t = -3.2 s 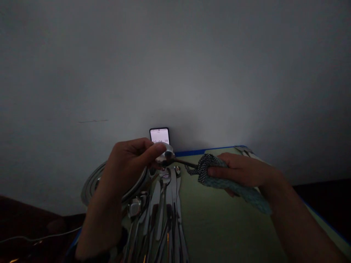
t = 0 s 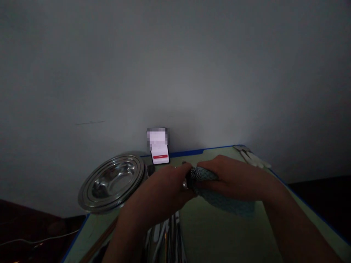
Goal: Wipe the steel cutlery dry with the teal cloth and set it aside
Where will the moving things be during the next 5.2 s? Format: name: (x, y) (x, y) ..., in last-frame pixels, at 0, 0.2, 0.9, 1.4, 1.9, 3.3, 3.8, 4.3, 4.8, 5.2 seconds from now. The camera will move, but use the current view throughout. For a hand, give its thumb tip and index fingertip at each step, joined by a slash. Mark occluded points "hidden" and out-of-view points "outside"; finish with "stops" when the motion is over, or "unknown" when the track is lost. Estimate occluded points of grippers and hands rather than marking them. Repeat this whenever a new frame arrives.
teal patterned cloth: (219, 197) (217, 198) (211, 184) (213, 191) (212, 178) (211, 201) (207, 199) (204, 198) (213, 192) (219, 181)
long steel spoon: (188, 183) (182, 183) (186, 167) (183, 170) (192, 180) hidden hidden hidden (182, 171) (185, 161)
left hand: (193, 190)/(193, 182) (184, 188)/(188, 182) (182, 162)/(178, 179) (183, 165)/(177, 178) (186, 166)/(180, 179) (186, 157)/(179, 174) (185, 163)/(175, 185) (184, 165)/(177, 185) (165, 162)/(163, 178) (157, 154)/(153, 181)
right hand: (197, 183)/(202, 184) (193, 185)/(198, 187) (197, 174)/(199, 177) (192, 177)/(193, 173) (194, 153)/(201, 164) (185, 178)/(187, 183) (184, 179)/(190, 187) (181, 175)/(172, 179) (189, 175)/(201, 182) (198, 165)/(201, 170)

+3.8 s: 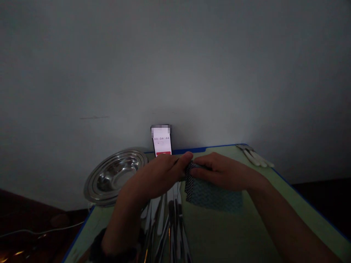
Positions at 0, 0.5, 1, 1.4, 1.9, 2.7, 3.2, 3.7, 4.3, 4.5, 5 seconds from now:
teal patterned cloth: (212, 194) (209, 192) (218, 187) (223, 176) (218, 176) (228, 180) (232, 193) (226, 196) (217, 187) (218, 189) (211, 182)
long steel spoon: hidden hidden (187, 166) (190, 156) (190, 161) (191, 162) (197, 168) (193, 170) (191, 166) (194, 168) (184, 169)
left hand: (191, 157)/(180, 179) (190, 160)/(182, 180) (171, 157)/(168, 173) (163, 148)/(157, 175) (174, 156)/(171, 174) (169, 155)/(162, 173) (189, 173)/(187, 165) (188, 176)/(188, 177) (196, 178)/(191, 180) (186, 173)/(183, 177) (184, 168)/(182, 182)
right hand: (190, 173)/(194, 182) (187, 169)/(177, 173) (194, 170)/(205, 177) (203, 161)/(205, 166) (200, 165)/(198, 165) (208, 165)/(210, 172) (204, 177)/(208, 181) (197, 180)/(206, 186) (192, 166)/(200, 178) (199, 178)/(202, 179) (196, 159)/(203, 172)

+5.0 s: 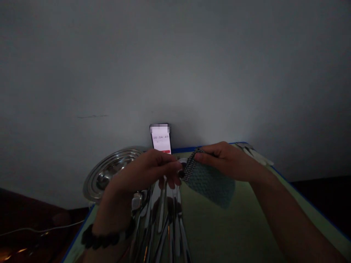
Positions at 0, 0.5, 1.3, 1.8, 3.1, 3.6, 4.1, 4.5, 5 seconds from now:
teal patterned cloth: (210, 180) (212, 190) (212, 202) (205, 191) (225, 185) (217, 192) (227, 184) (207, 196) (207, 196)
long steel spoon: (183, 167) (185, 163) (184, 171) (183, 164) (194, 150) (191, 163) (163, 136) (188, 166) (239, 161)
left hand: (182, 166)/(180, 181) (184, 164)/(181, 179) (183, 170)/(178, 177) (182, 160)/(175, 169) (184, 156)/(189, 154) (185, 164)/(184, 174) (134, 147)/(143, 142) (165, 151)/(168, 159) (200, 169)/(192, 178)
right hand: (194, 157)/(201, 170) (184, 165)/(187, 175) (191, 184)/(202, 188) (189, 175)/(196, 182) (198, 162)/(206, 170) (190, 169)/(199, 177) (203, 168)/(209, 174) (215, 173)/(200, 164) (242, 168)/(238, 162)

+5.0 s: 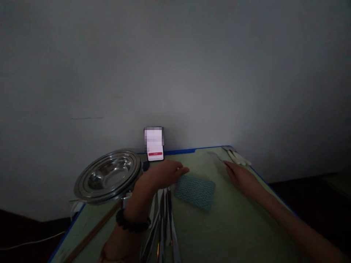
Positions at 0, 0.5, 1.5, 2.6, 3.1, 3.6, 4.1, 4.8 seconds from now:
teal patterned cloth: (195, 191) (198, 192) (200, 189) (201, 189) (201, 189) (188, 186) (188, 187) (190, 181)
long steel spoon: (222, 161) (222, 157) (227, 153) (228, 152) (231, 156) (233, 161) stops
left hand: (189, 168)/(182, 177) (187, 185)/(185, 177) (187, 182)/(185, 178) (188, 182)/(185, 179) (188, 182)/(186, 176) (164, 182)/(164, 177) (145, 203)/(141, 203) (172, 171)/(168, 165)
right hand: (225, 168)/(222, 163) (226, 165)/(220, 160) (222, 161)/(223, 156) (219, 162)/(223, 158) (217, 163)/(218, 158) (191, 196)/(184, 181) (191, 193)/(184, 180) (194, 186)/(189, 174)

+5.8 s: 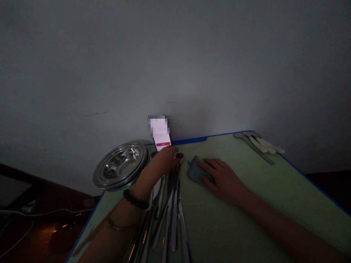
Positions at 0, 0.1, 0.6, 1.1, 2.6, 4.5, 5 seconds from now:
teal patterned cloth: (199, 171) (199, 171) (198, 172) (199, 172) (196, 188) (195, 171) (218, 160)
left hand: (178, 159)/(178, 154) (172, 168)/(173, 163) (184, 186)/(178, 167) (158, 179)/(159, 181) (163, 175)/(160, 169) (165, 182)/(162, 176) (163, 183)/(160, 177)
right hand: (203, 177)/(197, 164) (203, 177)/(197, 164) (203, 177)/(198, 164) (203, 177)/(198, 165) (201, 195)/(191, 181) (205, 178)/(198, 175) (226, 156)/(219, 155)

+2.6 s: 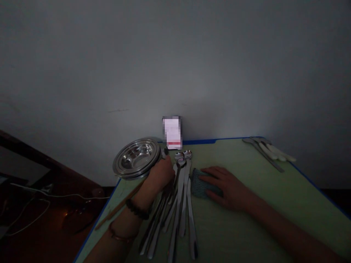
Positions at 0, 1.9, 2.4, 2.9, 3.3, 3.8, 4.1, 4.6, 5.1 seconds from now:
teal patterned cloth: (204, 184) (204, 169) (227, 161) (231, 152) (216, 144) (205, 159) (212, 154) stops
long steel spoon: hidden hidden (171, 182) (192, 175) (202, 175) (197, 185) (202, 175) (199, 175) (202, 170)
left hand: (173, 170)/(171, 164) (175, 176)/(172, 171) (172, 177)/(170, 172) (197, 165)/(195, 173) (205, 167)/(206, 174) (206, 171)/(204, 179) (207, 172)/(208, 181) (203, 168)/(208, 176) (204, 166)/(207, 180)
right hand: (209, 191)/(199, 177) (213, 175)/(207, 173) (235, 157)/(229, 156) (244, 150)/(243, 151) (219, 143)/(218, 144) (205, 158)/(204, 156) (216, 146)/(212, 150) (212, 150)/(212, 147) (218, 144)/(215, 144)

